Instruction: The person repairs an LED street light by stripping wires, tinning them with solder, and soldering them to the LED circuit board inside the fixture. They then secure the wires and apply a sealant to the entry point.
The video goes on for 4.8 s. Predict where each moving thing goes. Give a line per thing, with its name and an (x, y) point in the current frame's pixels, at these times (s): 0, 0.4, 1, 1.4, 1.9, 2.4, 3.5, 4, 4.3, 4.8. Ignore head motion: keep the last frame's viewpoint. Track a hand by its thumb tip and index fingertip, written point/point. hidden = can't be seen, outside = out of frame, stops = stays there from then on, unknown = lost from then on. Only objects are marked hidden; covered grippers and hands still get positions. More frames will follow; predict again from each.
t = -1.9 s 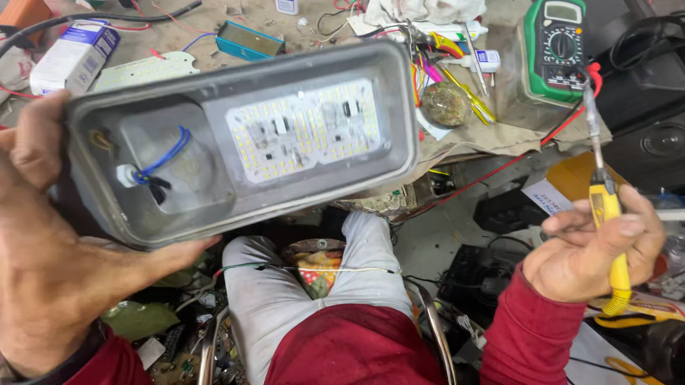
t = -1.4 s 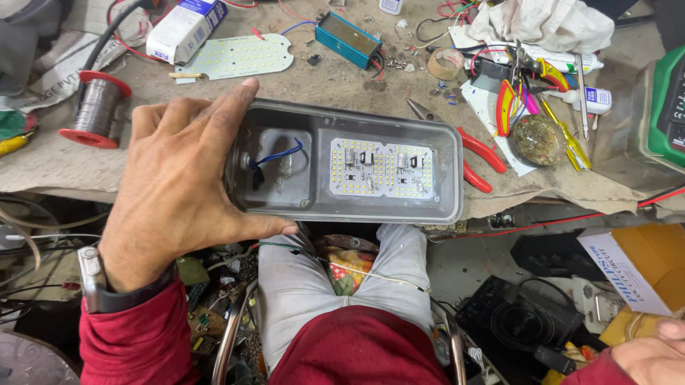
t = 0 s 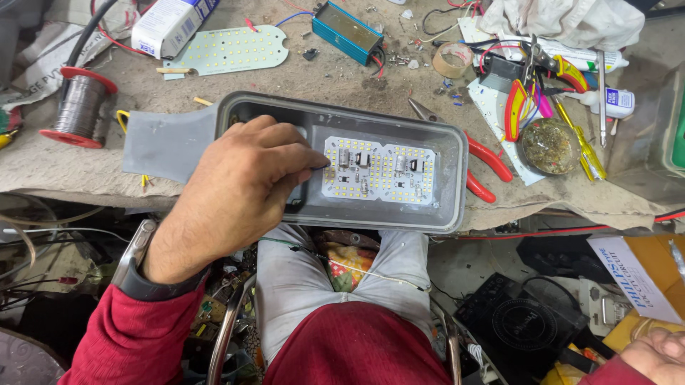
yellow soldering iron: hidden outside (651, 262) (636, 257) (611, 249) (577, 239) stops
yellow and blue spliced wires: (321, 166) (298, 167) (268, 168) (268, 168) (268, 168) (264, 157) (296, 157) (294, 153) (296, 147) (320, 132)

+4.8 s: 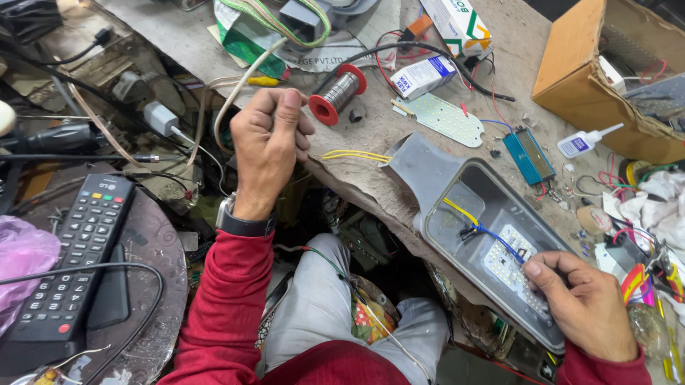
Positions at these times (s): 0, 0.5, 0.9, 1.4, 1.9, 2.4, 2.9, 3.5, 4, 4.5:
yellow and blue spliced wires: (462, 212) (461, 217) (454, 216) (452, 215) (450, 216) (447, 213) (453, 208) stops
left hand: (295, 95)/(305, 104) (380, 163)/(392, 141) (370, 157)/(388, 152) (365, 154)/(381, 153) (376, 151)/(379, 149) (381, 149)/(381, 147) (376, 149)/(383, 146) (379, 149)/(386, 144) (374, 146)/(382, 141) (371, 145)/(384, 142)
right hand: (533, 265)/(529, 265) (536, 274)/(536, 273) (535, 271)/(535, 276) (536, 270)/(534, 275) (537, 272)/(536, 274) (535, 271)/(534, 271) (558, 253)/(567, 241) (492, 231)/(488, 214) (496, 229)/(490, 216) (501, 232)/(501, 222)

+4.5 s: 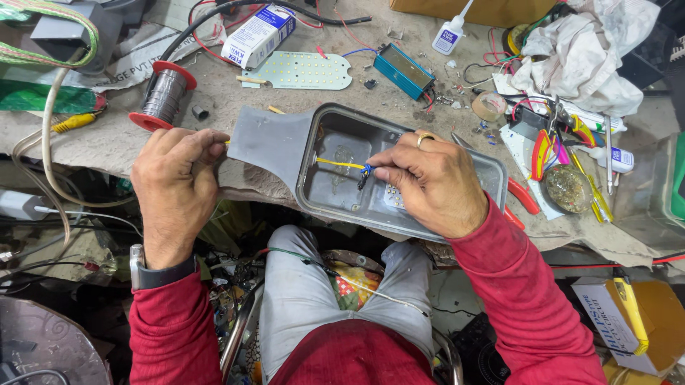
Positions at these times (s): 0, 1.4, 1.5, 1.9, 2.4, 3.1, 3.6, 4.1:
yellow and blue spliced wires: (342, 164) (343, 168) (343, 169) (346, 172) (347, 167) (322, 163) (317, 165) (329, 163)
left hand: (212, 149)/(221, 139) (223, 148)/(222, 140) (223, 147)/(220, 140) (200, 145)/(171, 119) (374, 185)/(376, 154) (382, 190)/(385, 154) (385, 178)/(380, 167) (320, 171)/(315, 155)
right hand: (380, 174)/(376, 164) (387, 167)/(380, 160) (387, 167)/(381, 162) (394, 166)/(390, 164) (413, 160)/(404, 164) (407, 164)/(396, 171) (397, 171)/(404, 179) (366, 198)/(362, 158)

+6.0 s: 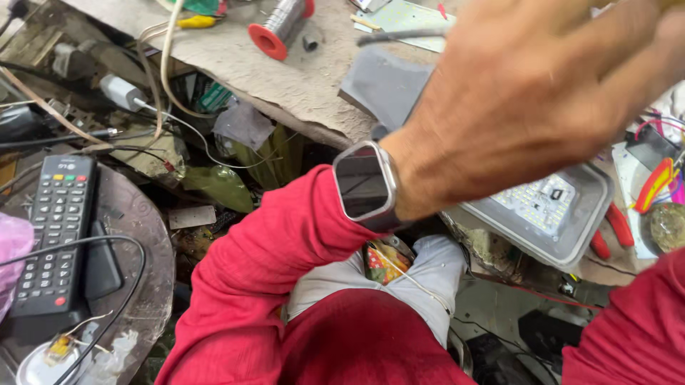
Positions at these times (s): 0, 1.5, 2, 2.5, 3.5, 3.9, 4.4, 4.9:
dark sheathed cable: (412, 34) (390, 236) (453, 281) (428, 255) (398, 226) (408, 253) (424, 260) (421, 274)
red and yellow wire cutters: (664, 176) (664, 176) (664, 176) (661, 167) (507, 264) (430, 313) (430, 312) (429, 323)
right hand: (560, 143)/(573, 118) (482, 308)/(472, 305) (490, 312)/(487, 295) (633, 170)/(645, 173) unknown

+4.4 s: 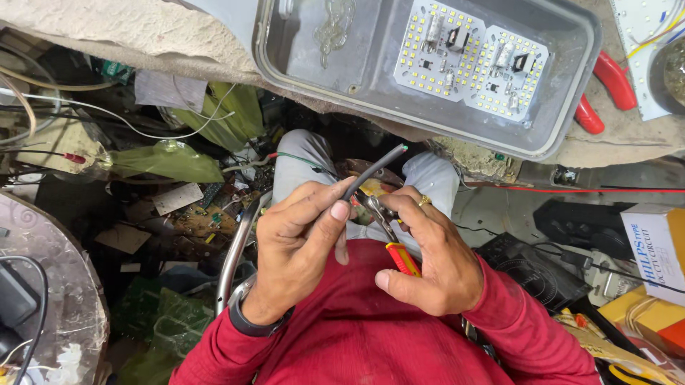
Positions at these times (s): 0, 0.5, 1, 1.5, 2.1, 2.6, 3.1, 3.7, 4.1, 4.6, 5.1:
dark sheathed cable: (351, 190) (348, 205) (330, 208) (318, 214) (326, 225) (331, 225) (334, 220) (337, 218) (338, 220) (349, 228) (352, 226)
red and yellow wire cutters: (395, 246) (393, 260) (378, 263) (375, 267) (378, 279) (382, 271) (383, 271) (386, 271) (391, 272) (402, 267) (396, 264)
left hand: (340, 207)/(352, 180) (342, 220)/(347, 194) (333, 220)/(328, 196) (315, 223)/(310, 205) (317, 230)/(319, 223) (333, 241)/(328, 223) (329, 226)/(337, 214) (332, 227)/(342, 214) (330, 227)/(340, 219) (340, 227)/(346, 231) (388, 260)/(367, 222)
right hand: (384, 281)/(377, 199) (388, 295)/(371, 214) (377, 290)/(372, 223) (371, 290)/(366, 220) (373, 310)/(352, 235) (379, 290)/(366, 233) (378, 299)/(365, 225) (381, 296)/(366, 224) (382, 297)/(369, 219) (418, 304)/(361, 247) (397, 288)/(355, 246)

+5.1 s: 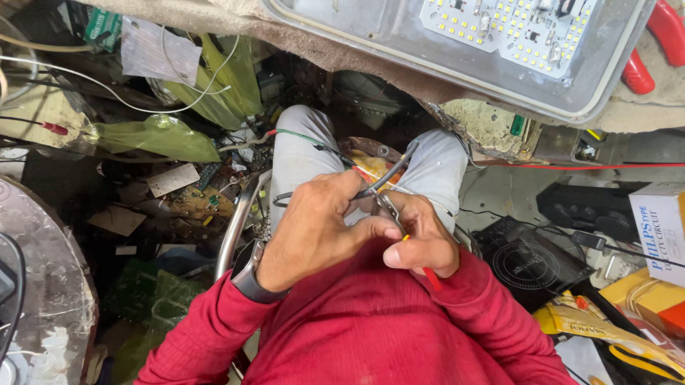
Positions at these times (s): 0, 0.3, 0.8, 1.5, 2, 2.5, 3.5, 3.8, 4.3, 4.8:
dark sheathed cable: (358, 197) (349, 207) (321, 153) (367, 188) (368, 182) (363, 170) (376, 182) (387, 187) (386, 192) (367, 178)
red and yellow wire cutters: (407, 237) (403, 240) (464, 244) (418, 224) (422, 223) (448, 263) (421, 220) (413, 218) (412, 223) (417, 223)
left hand: (396, 234)/(373, 193) (396, 226)/(361, 218) (331, 166)/(327, 171) (369, 194)/(377, 155) (371, 194)/(381, 157) (365, 176)/(361, 161) (365, 186)/(376, 176) (368, 196)/(381, 184) (372, 199)/(376, 175) (362, 181)/(368, 160)
right hand: (405, 264)/(359, 220) (393, 252)/(396, 235) (448, 224)/(453, 203) (396, 232)/(405, 130) (401, 230)/(413, 131) (425, 282)/(409, 217) (404, 233)/(418, 171) (405, 224)/(407, 172) (403, 230)/(410, 186) (405, 239)/(409, 185)

